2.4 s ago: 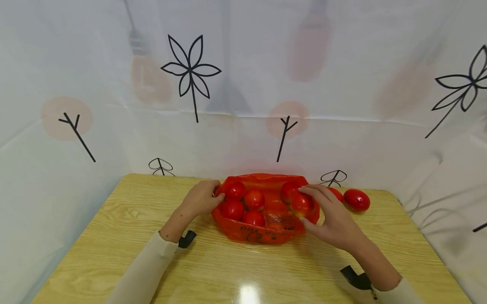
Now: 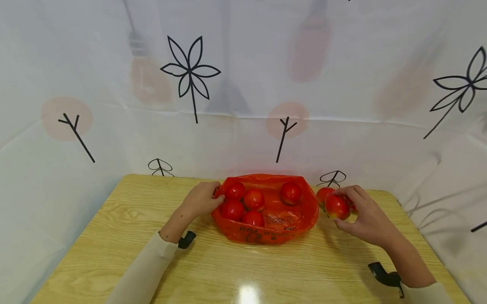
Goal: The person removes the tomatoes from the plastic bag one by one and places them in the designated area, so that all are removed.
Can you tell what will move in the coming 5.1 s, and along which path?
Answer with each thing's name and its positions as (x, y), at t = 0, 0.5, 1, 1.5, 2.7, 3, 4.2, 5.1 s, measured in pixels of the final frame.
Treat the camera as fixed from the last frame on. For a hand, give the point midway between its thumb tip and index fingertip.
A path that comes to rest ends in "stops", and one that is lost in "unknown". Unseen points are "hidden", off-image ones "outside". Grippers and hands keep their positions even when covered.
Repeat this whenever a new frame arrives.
red tomato: (337, 207) (338, 210) (336, 215) stops
right hand: (343, 210) (341, 213) (338, 217) (338, 221) (337, 215) (335, 212) (307, 198) (293, 198)

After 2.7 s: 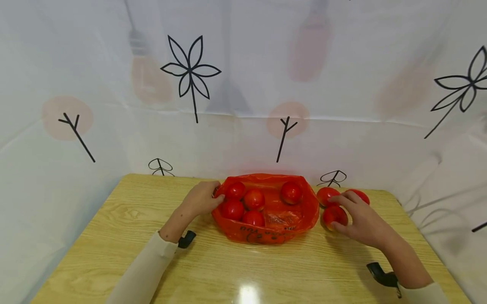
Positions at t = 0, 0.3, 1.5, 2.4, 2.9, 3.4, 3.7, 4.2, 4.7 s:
red tomato: (291, 193) (291, 193) (291, 193) (291, 193) (287, 194) (287, 198) (286, 200) stops
right hand: (337, 215) (335, 211) (308, 198) (293, 198) (291, 200) (291, 202) (289, 204) (288, 204) (286, 201)

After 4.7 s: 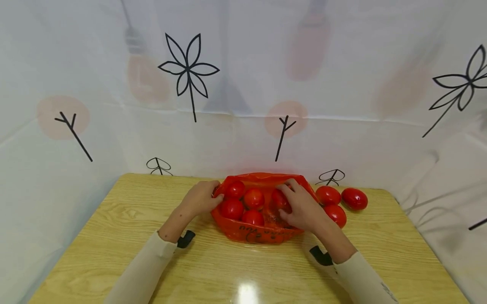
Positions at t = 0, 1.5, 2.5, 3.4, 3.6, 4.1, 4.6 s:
red tomato: (281, 199) (295, 200) (325, 206) (349, 206) (354, 206) (362, 209) (364, 213)
right hand: (284, 200) (297, 202) (328, 210) (354, 208) (359, 208) (367, 211) (371, 214)

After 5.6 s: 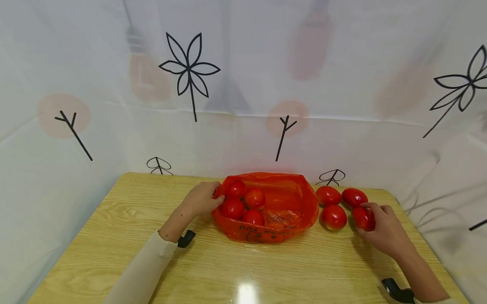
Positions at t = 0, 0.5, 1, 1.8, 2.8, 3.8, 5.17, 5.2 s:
right hand: (370, 219) (368, 218) (367, 218) (361, 213) (329, 202) (292, 203) (265, 200) (265, 200)

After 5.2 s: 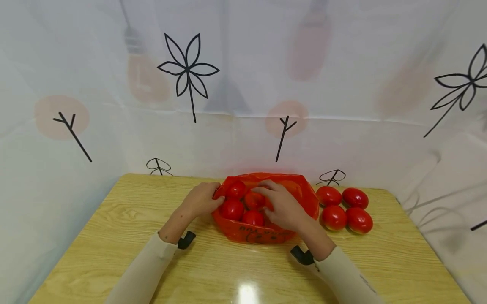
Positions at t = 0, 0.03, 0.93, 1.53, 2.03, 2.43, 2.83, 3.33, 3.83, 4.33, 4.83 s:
red tomato with a yellow patch: (254, 200) (254, 200) (253, 201) (253, 202) (256, 202) (260, 203) (264, 204) (270, 208) (278, 211) (287, 215) (299, 219)
right hand: (265, 201) (265, 201) (260, 202) (259, 203) (261, 202) (265, 204) (268, 205) (274, 210) (283, 214) (293, 218) (305, 223)

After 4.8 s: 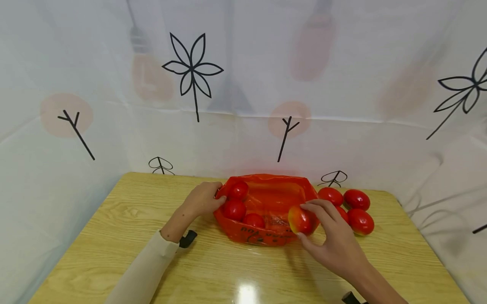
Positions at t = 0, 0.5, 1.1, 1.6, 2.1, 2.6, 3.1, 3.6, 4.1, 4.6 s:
red tomato with a yellow patch: (301, 220) (311, 226) (323, 230) (333, 235) (338, 238) (337, 241) (338, 242) (336, 242) (341, 241) (341, 241)
right hand: (307, 223) (317, 230) (328, 235) (338, 237) (341, 240) (342, 244) (342, 245) (341, 242) (333, 234) (318, 231)

